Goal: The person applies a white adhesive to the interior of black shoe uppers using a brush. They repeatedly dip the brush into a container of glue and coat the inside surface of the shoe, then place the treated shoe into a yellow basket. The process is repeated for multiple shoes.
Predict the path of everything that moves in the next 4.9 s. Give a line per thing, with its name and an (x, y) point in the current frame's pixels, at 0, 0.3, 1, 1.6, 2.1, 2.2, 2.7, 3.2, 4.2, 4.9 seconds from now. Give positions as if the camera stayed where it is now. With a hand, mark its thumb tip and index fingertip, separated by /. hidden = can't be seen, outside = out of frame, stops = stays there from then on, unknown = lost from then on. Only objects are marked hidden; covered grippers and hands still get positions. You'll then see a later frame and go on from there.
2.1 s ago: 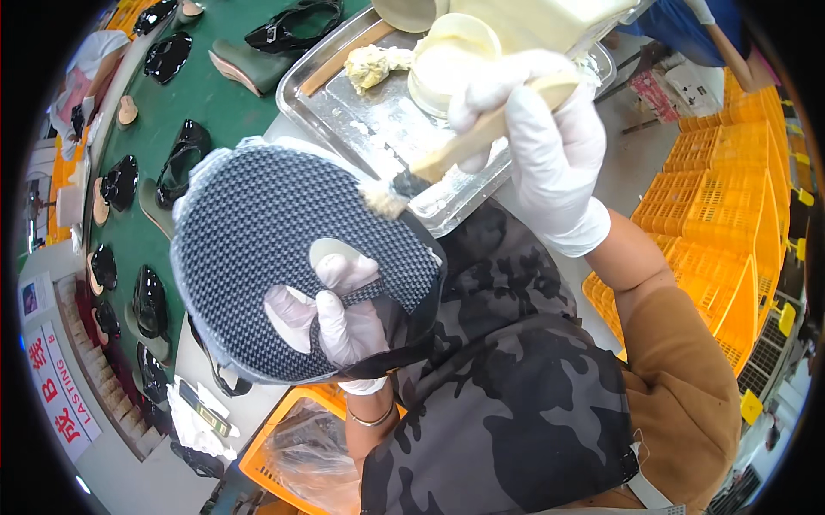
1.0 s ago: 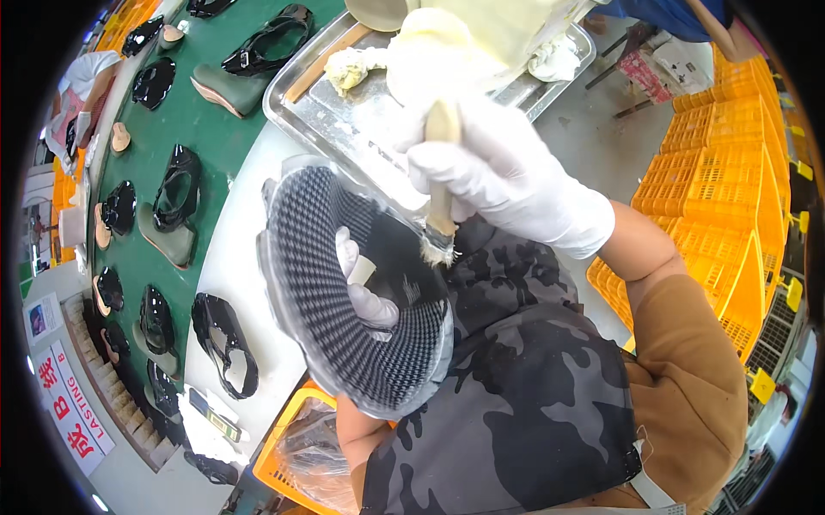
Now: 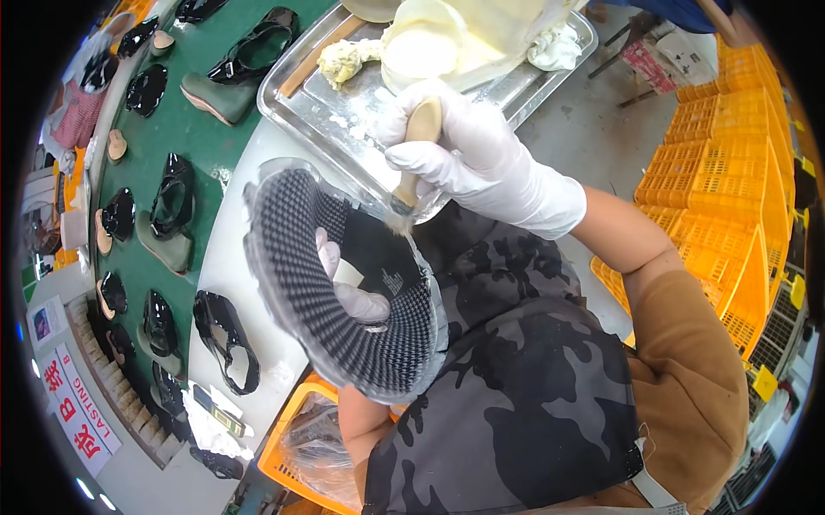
wooden glue brush: (415, 161) (477, 70) outside outside outside (453, 35) (480, 48) (597, 109) (496, 146) (508, 109)
black patent shoe upper: (346, 283) (277, 234) (272, 218) (264, 230) stops
black patent shoe upper: (226, 341) (226, 341) (226, 341) (226, 341) (217, 355) (203, 369) (386, 267) (438, 261) (454, 275) (418, 276)
left hand: (340, 278)/(308, 243) (278, 262)/(253, 240) (278, 241)/(265, 223) (247, 353)/(214, 337) (222, 369)/(196, 354) (206, 390)/(182, 373) (326, 275)/(350, 234) (390, 245)/(423, 211) (404, 273)/(432, 230) (393, 294)/(390, 258)
right hand: (391, 151)/(401, 133) (496, 18)/(471, 8) outside outside outside (458, 22)/(451, 4) (489, 37)/(471, 34) (528, 141)/(503, 122) (484, 191)/(463, 156) (498, 97)/(481, 80)

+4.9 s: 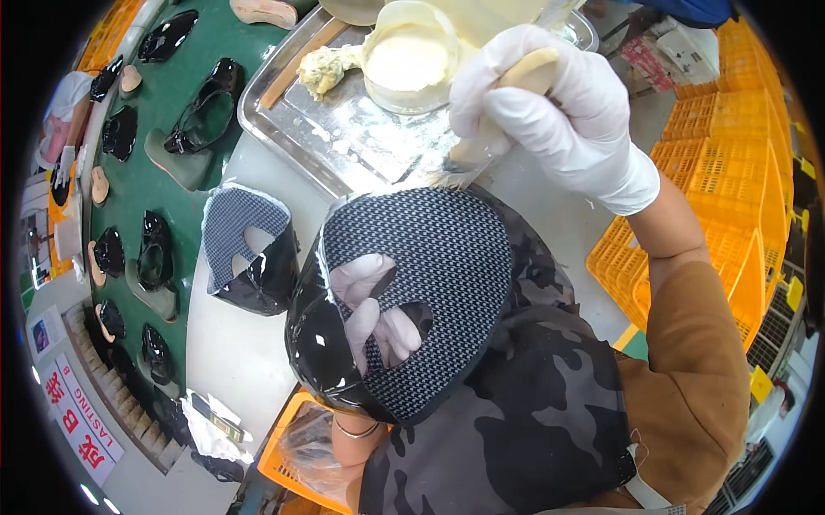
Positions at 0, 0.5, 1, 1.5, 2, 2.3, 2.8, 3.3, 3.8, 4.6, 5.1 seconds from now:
wooden glue brush: (496, 118) (507, 148) (495, 164) (484, 195) (459, 264) (464, 219) (369, 299) (481, 288) (443, 286) (538, 318) (544, 450)
black patent shoe upper: (400, 303) (359, 283) (326, 277) (291, 276) (260, 275) (221, 297) (169, 255) (222, 314) (280, 336) (270, 350) (272, 344)
left hand: (377, 318)/(372, 280) (332, 305)/(321, 270) (306, 323)/(282, 287) (282, 328)/(241, 304) (259, 350)/(223, 301) (242, 352)/(204, 310) (184, 334)/(154, 271) (248, 368)/(250, 291) (279, 369)/(268, 273) (274, 383)/(219, 301) (253, 374)/(204, 304)
right hand: (483, 105)/(464, 84) (551, 97)/(514, 97) (553, 100)/(526, 99) (554, 123)/(525, 118) (507, 208)/(495, 190) (473, 197)/(440, 154) (375, 304)/(335, 303) (444, 290)/(417, 299) (432, 251)/(421, 164) (461, 356)/(459, 245) (525, 470)/(527, 400)

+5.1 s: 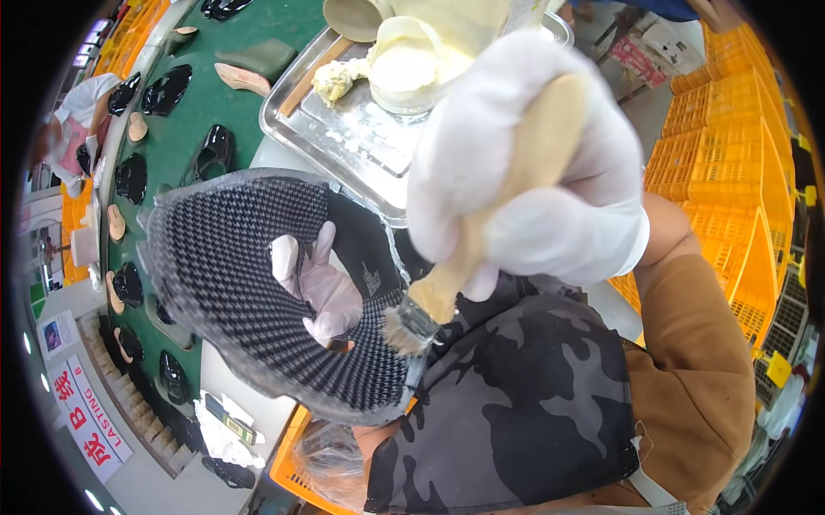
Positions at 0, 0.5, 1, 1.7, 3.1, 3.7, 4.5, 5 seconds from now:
wooden glue brush: (487, 219) (429, 168) (450, 44) (455, 69) stops
black patent shoe upper: hidden hidden hidden (288, 214) (288, 214) (288, 214) (288, 214) (256, 89)
black patent shoe upper: (284, 294) (281, 288) (240, 256) (236, 277) (203, 43) (259, 58) (247, 78) (247, 78)
left hand: (262, 312)/(225, 266) (261, 321)/(261, 243) (244, 297)/(261, 249) (260, 307)/(250, 270) (218, 287)/(212, 283) (219, 282)/(218, 276) stops
right hand: (471, 232)/(430, 117) (399, 149)/(401, 121) (501, 11)/(490, 4) (545, 64)/(550, 41) (216, 29)/(241, 35) (275, 62)/(284, 48) (327, 228)/(318, 244) (266, 84)/(274, 88)

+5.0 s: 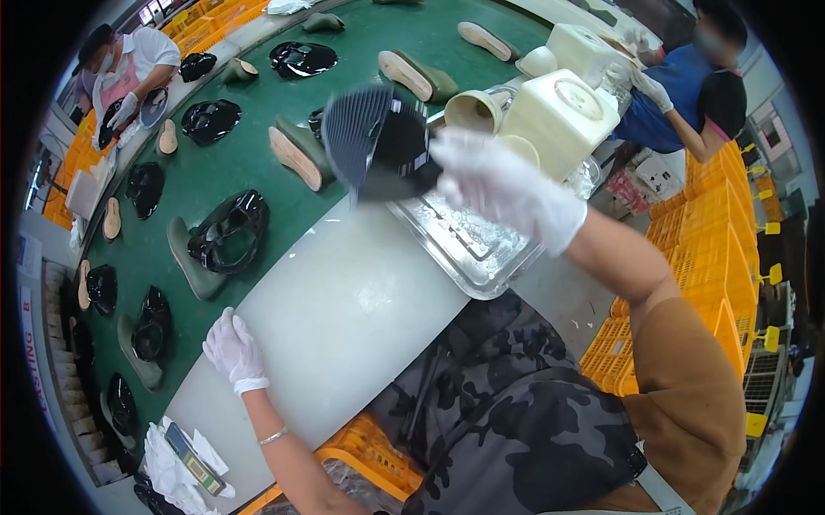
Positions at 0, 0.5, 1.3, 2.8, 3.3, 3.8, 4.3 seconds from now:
black patent shoe upper: (380, 144) (436, 45) (451, 69) (467, 72) (472, 20) (393, 287) (385, 359)
white rag: (583, 178) (583, 178) (583, 178) hidden (590, 167) (639, 180) (439, 241)
left hand: (236, 320)/(228, 311) (236, 323)/(230, 314) (236, 322)/(229, 317) (456, 86)/(448, 69) (411, 29)/(445, 17) (376, 374)/(421, 344) (382, 409)/(406, 390)
right hand: (435, 146)/(431, 153) (446, 42)/(458, 42) (440, 45)/(433, 45) (580, 193)/(586, 179) (574, 189)/(582, 178) (645, 182)/(618, 164) (445, 243)/(428, 232)

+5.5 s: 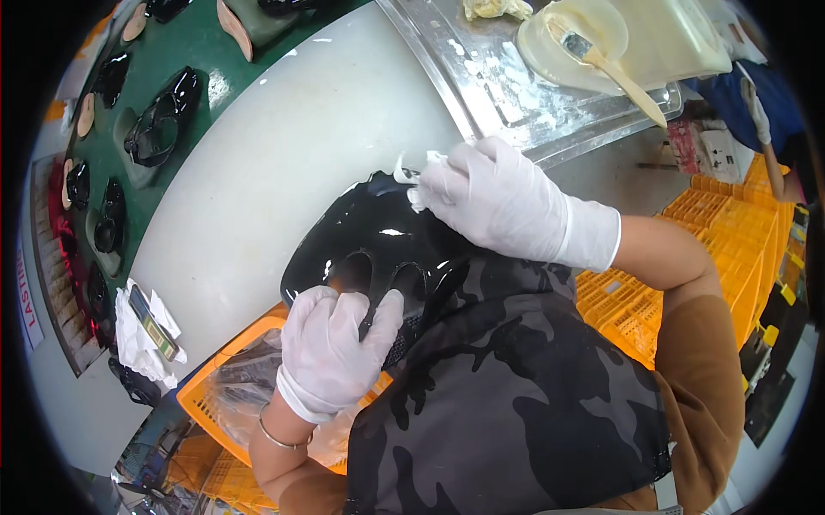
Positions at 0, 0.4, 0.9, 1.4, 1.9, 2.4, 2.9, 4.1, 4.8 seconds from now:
black patent shoe upper: (376, 257) (374, 265) (334, 266) (315, 271) (279, 297) (253, 225) (262, 197) (355, 93) outside
white rag: (419, 183) (405, 109) (235, 124) (344, 67) (404, 200) (392, 148) (669, 194) (704, 103) hidden
left hand: (369, 320)/(387, 299) (365, 335)/(386, 315) (316, 345)/(327, 331) (284, 363)/(288, 332) (241, 359)/(226, 336) (219, 307)/(218, 255) (236, 286)/(218, 230) (327, 191)/(299, 137) (279, 182)/(253, 140)
right hand: (449, 207)/(445, 192) (426, 90)/(401, 74) (235, 129)/(244, 116) (349, 81)/(358, 71) (419, 192)/(415, 165) (397, 172)/(404, 160) (675, 203)/(696, 186) (475, 195)/(414, 205) outside

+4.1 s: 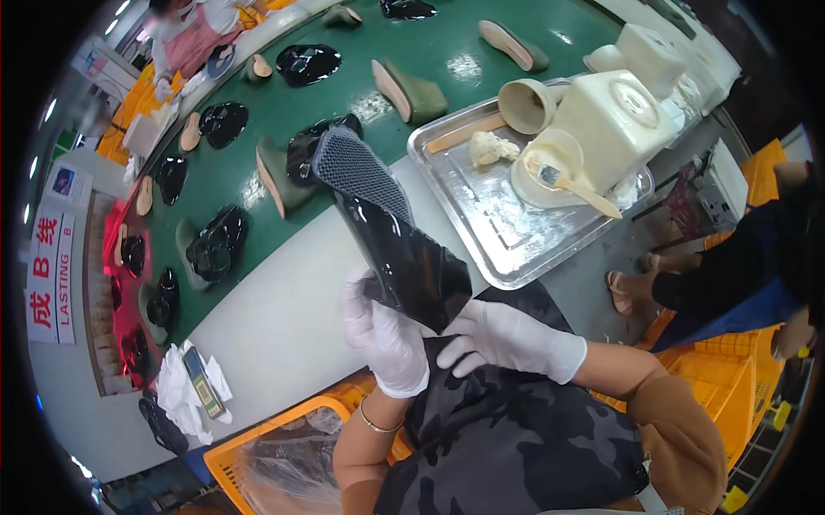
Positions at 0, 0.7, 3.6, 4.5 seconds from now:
black patent shoe upper: (393, 238) (321, 160) (413, 99) (413, 99)
black patent shoe upper: hidden hidden (368, 477) (374, 428)
left hand: (378, 301)/(362, 268) (339, 295)/(321, 262) (358, 471)/(350, 478) (387, 464)/(344, 376)
right hand: (470, 304)/(433, 314) (404, 124)/(403, 133) (582, 490)/(568, 455) (398, 433)/(362, 390)

